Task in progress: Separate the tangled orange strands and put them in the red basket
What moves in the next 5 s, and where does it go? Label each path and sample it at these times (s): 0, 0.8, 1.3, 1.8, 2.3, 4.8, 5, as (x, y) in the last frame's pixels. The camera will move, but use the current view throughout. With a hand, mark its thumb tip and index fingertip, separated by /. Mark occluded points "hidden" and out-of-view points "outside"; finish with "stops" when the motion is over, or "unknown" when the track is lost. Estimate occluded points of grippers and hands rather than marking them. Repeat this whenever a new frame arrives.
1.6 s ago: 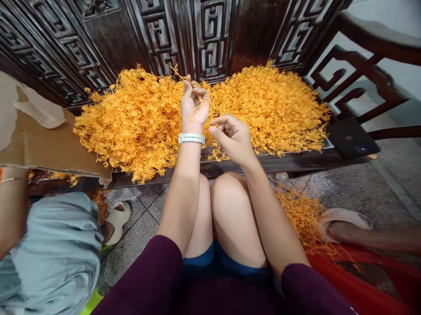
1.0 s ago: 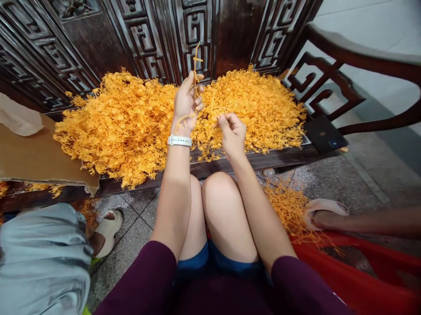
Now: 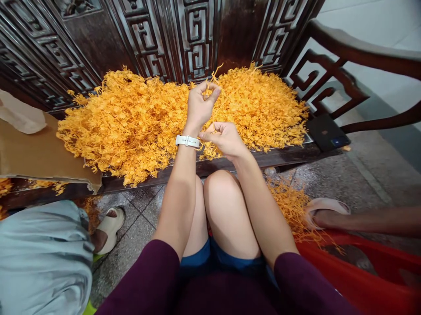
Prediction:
bunch of thin orange stems: (209, 88) (205, 90) (225, 97) (215, 79) (195, 89) (194, 113) (191, 104)
left hand: (225, 81)/(218, 88) (220, 79)/(217, 85) (232, 94)/(229, 100) (227, 71)/(224, 84) (212, 84)/(201, 91) (202, 113)/(197, 112) (192, 107)/(195, 108)
right hand: (196, 133)/(208, 137) (208, 127)/(213, 130) (221, 120)/(221, 118) (220, 121)/(220, 122) (220, 117)/(228, 115) (216, 130)/(219, 139) (216, 129)/(217, 137)

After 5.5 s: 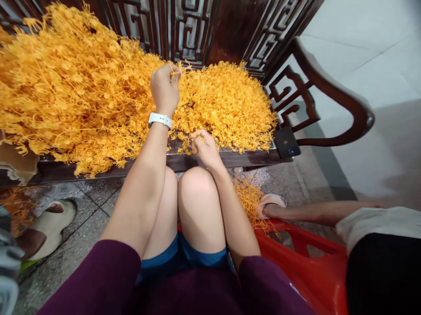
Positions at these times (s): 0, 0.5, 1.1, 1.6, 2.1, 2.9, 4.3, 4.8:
bunch of thin orange stems: (175, 72) (192, 82) (229, 104) (230, 113) (233, 97) (231, 103) (225, 111) (212, 124)
left hand: (187, 63)/(180, 77) (207, 71)/(203, 86) (240, 110)/(216, 115) (228, 117)/(221, 123) (247, 103)/(238, 107) (246, 81)/(234, 103) (243, 68)/(235, 102) (228, 53)/(224, 92)
right hand: (193, 134)/(194, 137) (226, 104)/(228, 105) (270, 80)/(254, 84) (274, 91)/(250, 90) unknown

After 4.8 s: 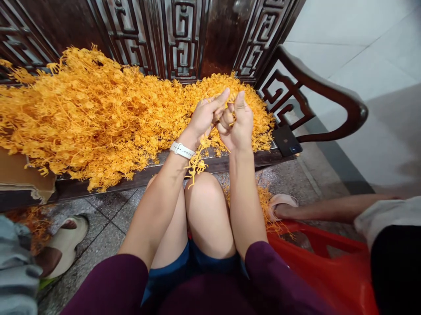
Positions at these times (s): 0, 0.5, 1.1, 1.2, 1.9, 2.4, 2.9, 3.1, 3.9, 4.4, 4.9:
bunch of thin orange stems: (209, 133) (182, 116) (176, 113) (178, 111) (179, 116) (170, 109) (191, 93) (209, 97) (172, 110) (175, 108) (197, 102)
small forked orange strand: hidden hidden hidden hidden (190, 146) (221, 226) (224, 161) (212, 161) hidden hidden hidden
left hand: (215, 73)/(216, 104) (177, 68)/(185, 94) (160, 76)/(174, 91) (162, 80)/(175, 91) (149, 72)/(172, 89) (144, 76)/(163, 93) (196, 70)/(200, 90) (213, 76)/(208, 96) (158, 88)/(164, 95) (162, 83)/(171, 90) (196, 67)/(221, 81)
right hand: (248, 84)/(232, 107) (261, 92)/(238, 98) (219, 107)/(219, 111) (196, 128)/(204, 124) (188, 150)/(194, 156) (237, 220)/(222, 215) (218, 130)/(217, 139) (205, 142)/(210, 147) (239, 141)/(239, 133) (216, 141)/(213, 136) (226, 134)/(219, 130)

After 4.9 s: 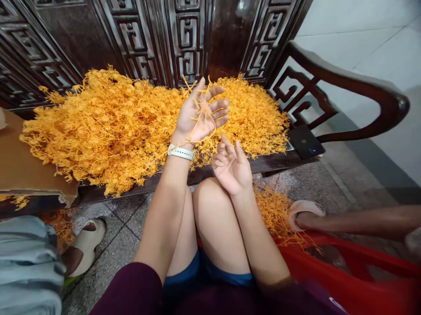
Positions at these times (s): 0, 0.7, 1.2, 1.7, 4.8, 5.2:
bunch of thin orange stems: (202, 109) (326, 171) hidden hidden hidden hidden
left hand: (199, 76)/(225, 87) (274, 146)/(282, 137) unknown
right hand: (234, 139)/(226, 135) (331, 172)/(337, 174) unknown

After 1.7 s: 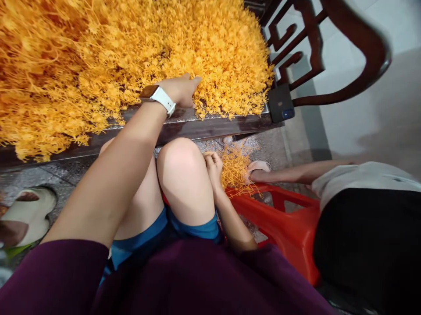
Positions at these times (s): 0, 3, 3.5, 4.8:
leafy orange sprig: hidden hidden outside (201, 100)
left hand: (206, 95)/(198, 83) (165, 21)/(164, 33) outside (175, 17)/(165, 21)
right hand: (205, 154)/(203, 157) (131, 63)/(136, 53) outside (213, 54)/(205, 43)

